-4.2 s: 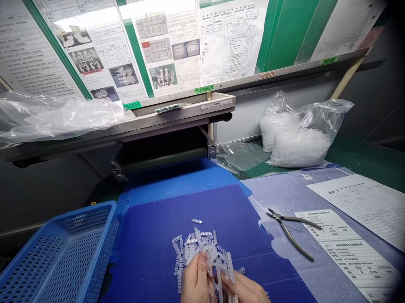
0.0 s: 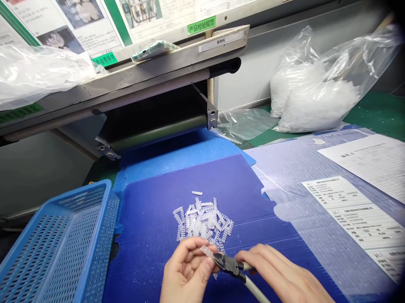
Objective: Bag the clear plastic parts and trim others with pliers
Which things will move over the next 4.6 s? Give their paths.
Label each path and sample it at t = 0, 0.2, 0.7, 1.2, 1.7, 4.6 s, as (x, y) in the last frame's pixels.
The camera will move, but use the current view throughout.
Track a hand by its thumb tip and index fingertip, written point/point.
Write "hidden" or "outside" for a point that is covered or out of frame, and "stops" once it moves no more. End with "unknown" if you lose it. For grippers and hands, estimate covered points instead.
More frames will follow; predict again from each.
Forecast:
grey-handled cutting pliers: hidden hidden hidden (236, 221) (243, 236) hidden
clear ribbed plastic strip: (208, 252) (208, 251) (211, 251) (199, 255) (206, 247) hidden
left hand: (218, 256)/(208, 244) (218, 254)/(209, 245) (223, 254)/(214, 244) (207, 252)/(199, 247) (220, 237)/(220, 241) (238, 243)/(239, 241)

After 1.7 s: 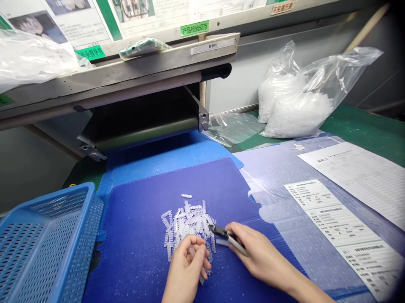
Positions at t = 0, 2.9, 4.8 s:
left hand: (208, 241)/(207, 245) (225, 247)/(226, 244) (207, 257)/(207, 251)

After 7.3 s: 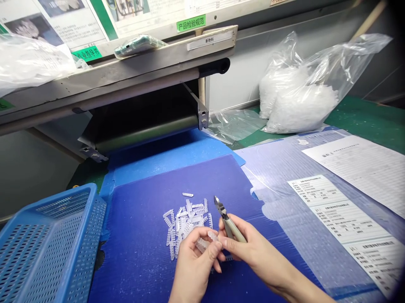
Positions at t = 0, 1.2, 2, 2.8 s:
grey-handled cutting pliers: (228, 225) (247, 267) (244, 266) (240, 265)
small bunch of clear plastic strips: (207, 242) (201, 249) (204, 250) (203, 253)
left hand: (221, 238)/(219, 235) (212, 243)/(214, 247) (217, 247)/(218, 251) (216, 251)/(217, 255)
right hand: (220, 231)/(220, 231) (272, 287)/(250, 271) (271, 291)/(250, 275) (263, 288)/(245, 278)

